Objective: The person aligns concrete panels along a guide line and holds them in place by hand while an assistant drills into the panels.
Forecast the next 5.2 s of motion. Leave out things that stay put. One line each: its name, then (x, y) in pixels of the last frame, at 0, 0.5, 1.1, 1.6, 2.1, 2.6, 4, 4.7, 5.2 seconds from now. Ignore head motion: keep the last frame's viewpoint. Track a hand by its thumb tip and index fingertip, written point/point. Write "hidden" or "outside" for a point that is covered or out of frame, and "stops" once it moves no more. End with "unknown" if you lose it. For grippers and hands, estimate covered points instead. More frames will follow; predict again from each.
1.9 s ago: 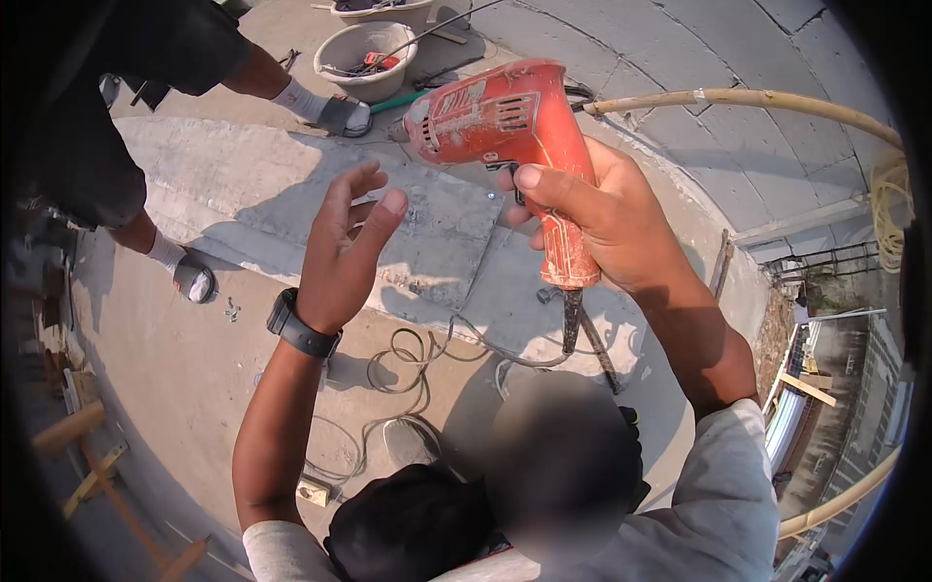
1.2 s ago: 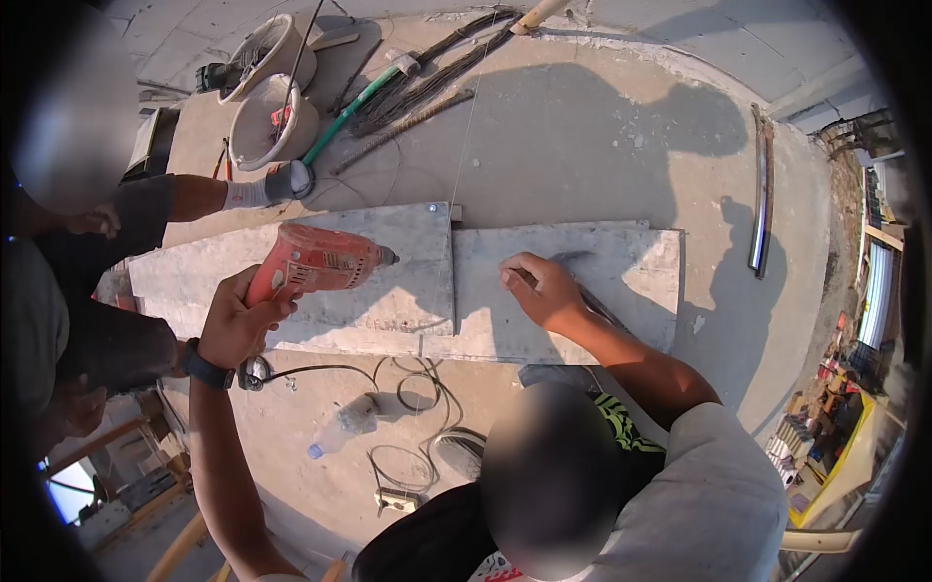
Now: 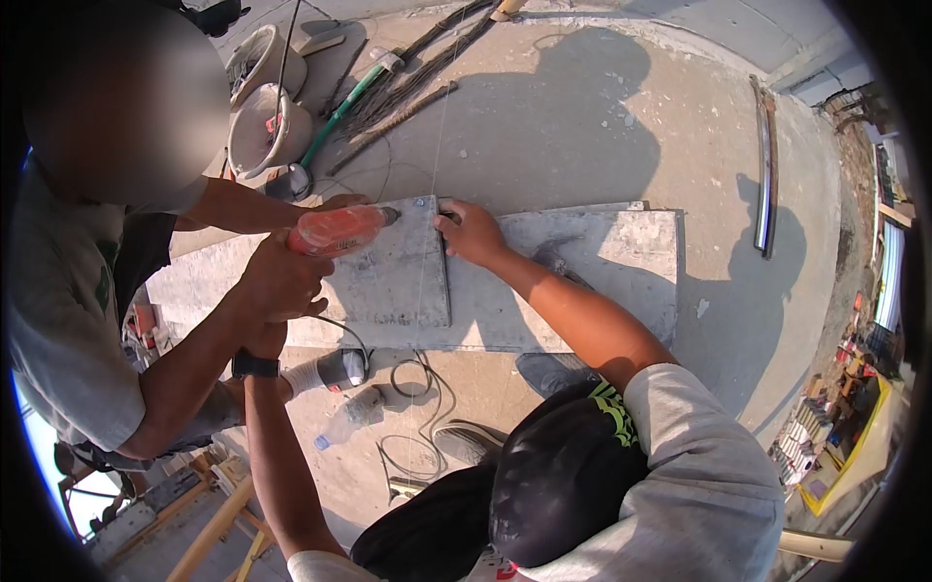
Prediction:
red electric drill: (332, 233) (356, 200) stops
left hand: (281, 301)/(266, 284) (316, 325)/(284, 335) (437, 300)/(406, 254) (450, 303)/(414, 250) stops
right hand: (434, 220)/(439, 217) (435, 220)/(440, 217) (436, 221)/(441, 218) (435, 220)/(440, 217) (435, 221)/(443, 215) (435, 221)/(441, 215) (436, 223)/(440, 222) (427, 194)/(440, 203) (425, 194)/(437, 206)

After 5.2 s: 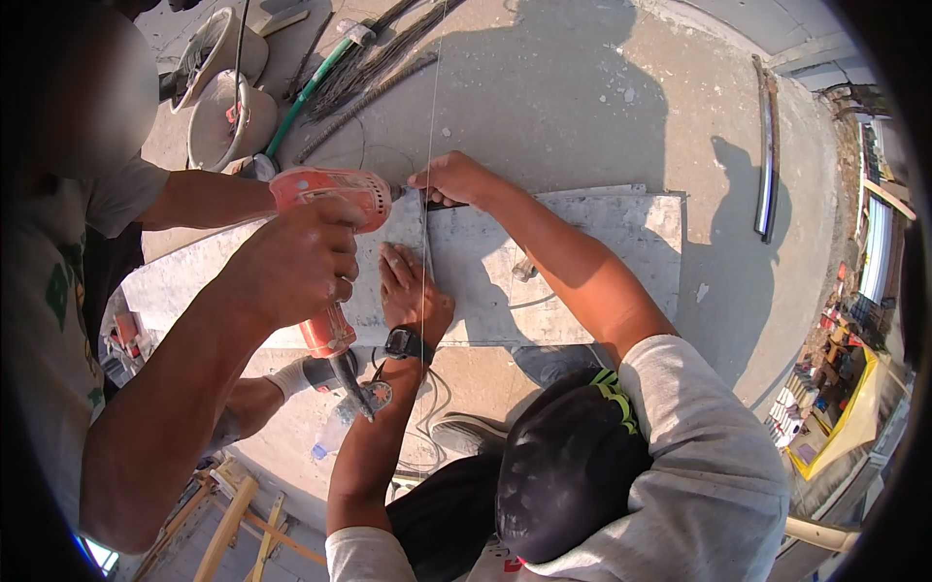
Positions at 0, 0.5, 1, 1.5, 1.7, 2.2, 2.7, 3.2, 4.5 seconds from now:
left hand: (436, 294)/(398, 245) (437, 293)/(398, 246) (423, 284)/(388, 242) (376, 171)/(371, 187) (373, 171)/(369, 190) (379, 176)/(368, 198) (382, 173)/(375, 193) stops

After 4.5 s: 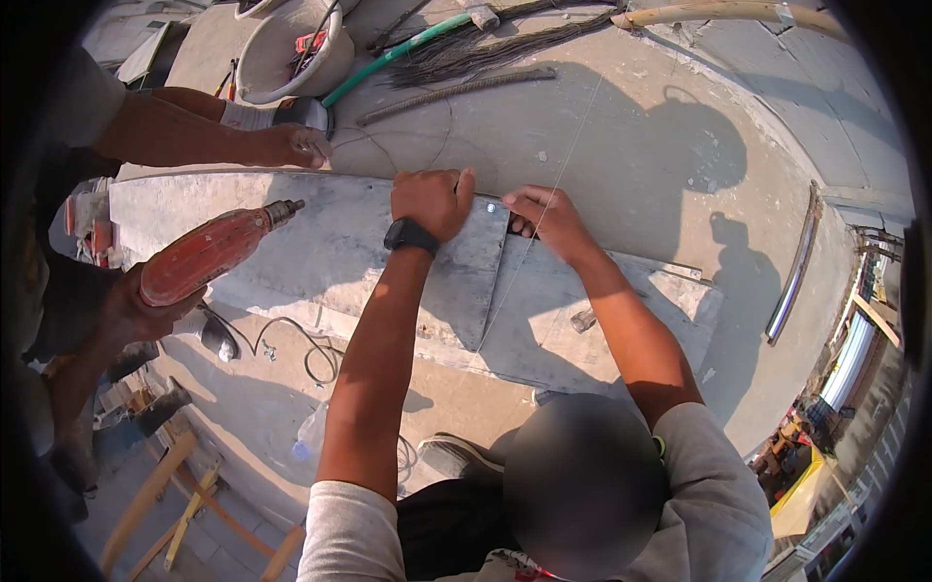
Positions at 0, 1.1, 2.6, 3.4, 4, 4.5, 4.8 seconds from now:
left hand: (472, 172)/(455, 191) (471, 173)/(456, 189) (493, 186)/(464, 192) (488, 182)/(465, 192) (479, 181)/(464, 192) stops

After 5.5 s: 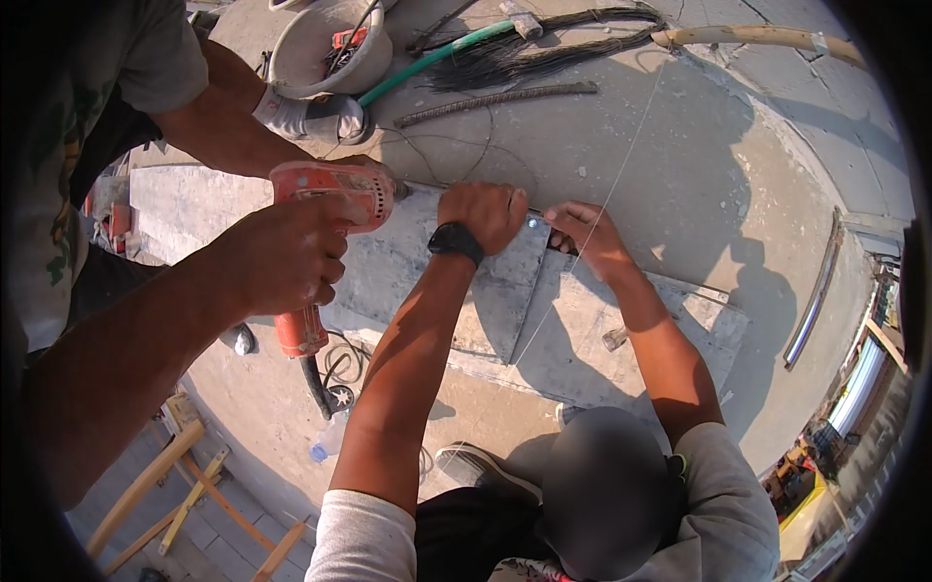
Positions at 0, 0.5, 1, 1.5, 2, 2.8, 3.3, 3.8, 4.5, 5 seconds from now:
wide grey panel with screws: (367, 259) (367, 259) (367, 259) (367, 259) (367, 259) (365, 204) (360, 204) (357, 218) (353, 231) (332, 234)
right hand: (548, 214)/(545, 225) (547, 216)/(544, 225) (547, 217)/(543, 226) (547, 215)/(544, 224) (549, 213)/(545, 226) (535, 225)/(543, 221) (529, 226)/(539, 215) (531, 229)/(539, 209) stops

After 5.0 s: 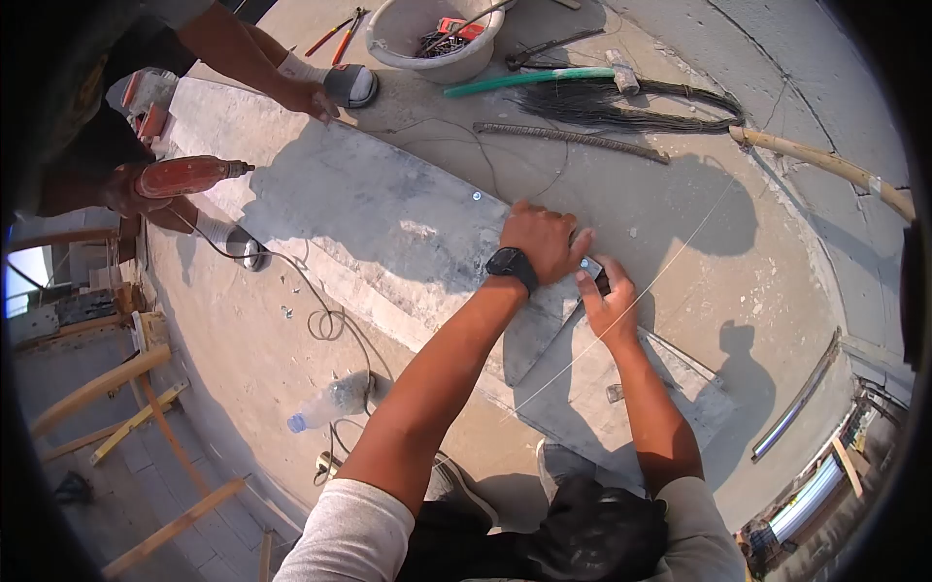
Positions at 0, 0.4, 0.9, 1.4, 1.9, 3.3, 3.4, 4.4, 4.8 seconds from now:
claw hammer: (616, 393) (616, 393) (616, 393) (616, 393) (616, 393) (616, 393) (638, 400) (766, 380) (766, 380)
wide grey panel with screws: (386, 211) (354, 210) (354, 210) (354, 210) (354, 210) (386, 227) (390, 224) (355, 208) (326, 206)
left hand: (587, 234)/(562, 234) (580, 244)/(553, 248) (580, 240)/(553, 249) (579, 240)/(551, 248) (520, 299)/(498, 258) (425, 330)/(405, 302) (423, 323)/(402, 296) (421, 323)/(396, 303) (391, 298)/(382, 291)
right hand: (580, 273)/(591, 259) (574, 276)/(589, 271) (577, 272)/(590, 259) (578, 272)/(589, 256) (677, 362)/(693, 347) (638, 413)/(674, 382) (625, 418)/(662, 386) (594, 265)/(600, 254) (541, 246)/(574, 266)

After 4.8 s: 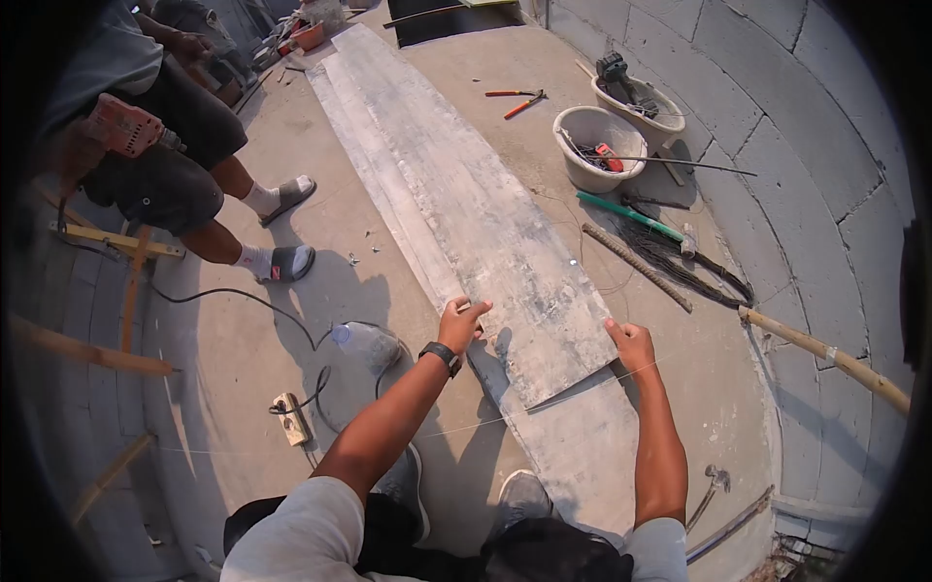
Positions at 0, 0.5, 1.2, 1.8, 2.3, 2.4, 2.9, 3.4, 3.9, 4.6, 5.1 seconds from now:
wide grey panel with screws: (469, 211) (477, 216) (473, 214) (484, 220) (486, 215) (484, 213) (486, 234) (492, 237) (481, 233) (458, 237) (438, 252)
long grey concrete panel: (582, 444) (582, 444) (582, 444) (591, 453) (579, 447) (563, 438) (558, 413) stops
long narrow whitish strip: hidden hidden hidden hidden hidden hidden hidden (599, 308) (599, 308) (599, 308) (538, 194)
left hand: (489, 300)/(469, 296) (472, 287)/(468, 292) (464, 282)/(470, 283) (469, 267)/(471, 268) (470, 265)/(472, 267) (469, 260)/(471, 261) (462, 255)/(459, 259) (461, 255)/(462, 261) (464, 250)/(461, 257) (453, 246)/(453, 250) (381, 256)/(399, 250)
right hand: (606, 319)/(616, 344) (637, 314)/(622, 335) (655, 400)/(657, 398) (660, 490)/(658, 507) (633, 473)/(642, 479) (606, 456)/(623, 461) (626, 419)/(635, 409) (595, 395)/(608, 395) (520, 455)/(531, 445) (541, 302)/(554, 316) (605, 319)/(627, 279)

